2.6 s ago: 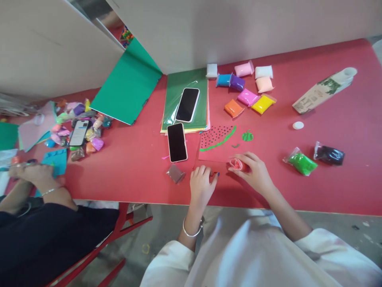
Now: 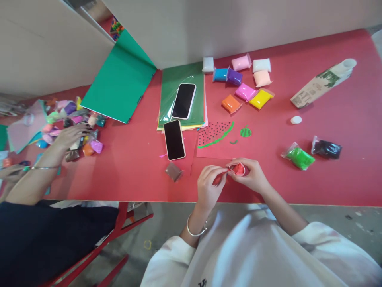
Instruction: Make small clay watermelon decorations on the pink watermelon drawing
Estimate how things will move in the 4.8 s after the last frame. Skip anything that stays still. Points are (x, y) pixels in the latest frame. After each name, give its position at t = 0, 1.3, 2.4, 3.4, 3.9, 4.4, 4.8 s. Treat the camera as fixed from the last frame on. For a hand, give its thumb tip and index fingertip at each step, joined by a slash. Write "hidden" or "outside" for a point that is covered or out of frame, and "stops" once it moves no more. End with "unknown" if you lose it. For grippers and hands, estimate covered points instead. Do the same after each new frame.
red clay packet: (238, 169) (244, 165) (241, 170) (246, 200) (274, 154) (273, 149) (273, 149)
left hand: (225, 173)/(228, 172) (217, 170)/(218, 161) (240, 181)/(242, 172) (244, 219)/(248, 206) (221, 170)/(222, 168) (270, 203)/(263, 176) (278, 214)/(265, 180)
right hand: (229, 172)/(228, 168) (235, 169)/(233, 165) (231, 171)/(230, 162) (242, 217)/(234, 203) (261, 160)/(274, 140) (277, 149)/(247, 134) (294, 153)/(257, 131)

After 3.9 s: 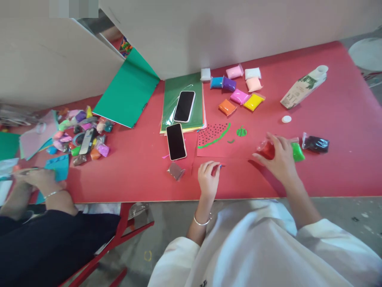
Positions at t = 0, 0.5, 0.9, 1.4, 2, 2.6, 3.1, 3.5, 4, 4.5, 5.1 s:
small red clay piece: (220, 166) hidden hidden hidden (234, 159) (232, 157) (227, 155) (228, 152) (230, 149) (230, 154) (232, 156)
left hand: (220, 167)/(220, 165) (263, 192)/(255, 166) (270, 200)/(257, 169) (244, 175)/(250, 165) (233, 163)/(233, 156) (231, 162)/(230, 155) (228, 159)/(227, 151) (234, 163)/(224, 146) (231, 158)/(228, 148) (229, 159)/(228, 152) (233, 161)/(230, 156)
right hand: (255, 154)/(266, 136) (266, 142)/(240, 131) (278, 143)/(247, 127) (264, 136)/(235, 129) (233, 161)/(230, 165) (234, 158)/(228, 158) (239, 162)/(228, 153) (231, 155)/(229, 157) (231, 150)/(227, 156) (231, 153)/(229, 155) (233, 152)/(231, 160)

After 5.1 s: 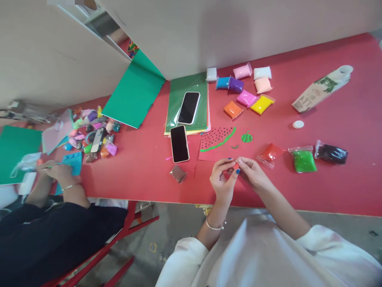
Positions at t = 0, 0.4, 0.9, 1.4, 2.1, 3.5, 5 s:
small red clay piece: (236, 166) (232, 164) (239, 161) (240, 164) (238, 161) (239, 146) (238, 145)
left hand: (237, 170)/(234, 164) (231, 167)/(233, 158) (240, 164)/(240, 161) (240, 163)/(239, 163) (239, 160)/(238, 161) (238, 146)/(238, 147) (236, 147)/(234, 142)
right hand: (237, 161)/(234, 168) (233, 165)/(233, 166) (240, 165)/(238, 165) (240, 169)/(240, 166) (238, 164)/(237, 164) (240, 147)/(240, 148) (240, 147)/(240, 146)

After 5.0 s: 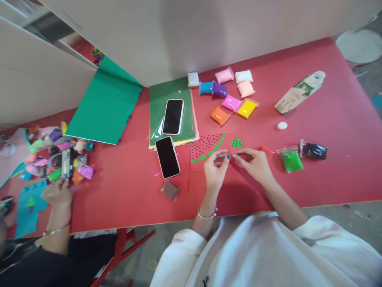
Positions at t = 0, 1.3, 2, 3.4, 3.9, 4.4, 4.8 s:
left hand: (229, 157)/(226, 151) (227, 154)/(225, 149) (228, 152)/(226, 145) (225, 152)/(227, 148) (223, 152)/(225, 149) (220, 154)/(223, 150) (222, 157)/(223, 154)
right hand: (233, 156)/(233, 155) (233, 154)/(230, 150) (232, 152)/(231, 147) (230, 150)/(229, 145) (231, 150)/(227, 148) stops

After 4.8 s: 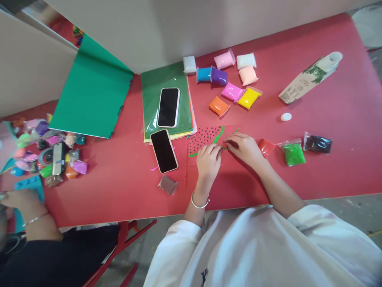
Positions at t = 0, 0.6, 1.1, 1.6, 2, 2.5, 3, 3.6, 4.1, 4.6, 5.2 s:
left hand: (220, 151)/(222, 147) (221, 152)/(223, 146) (221, 154)/(224, 148) (220, 154)/(224, 145) (220, 154)/(225, 143) (218, 155)/(220, 144) (218, 155)/(222, 147) (222, 155)/(224, 144) (221, 156)/(221, 142) (222, 157)/(224, 144) (222, 159)/(225, 147)
right hand: (229, 144)/(224, 143) (231, 148)/(227, 143) (230, 150)/(226, 147) (235, 155)/(225, 148) (235, 156)/(226, 146) (235, 155)/(227, 141) (235, 155)/(227, 141) (233, 154)/(227, 142) (233, 154)/(227, 141) (235, 157)/(228, 144) (237, 157)/(229, 147)

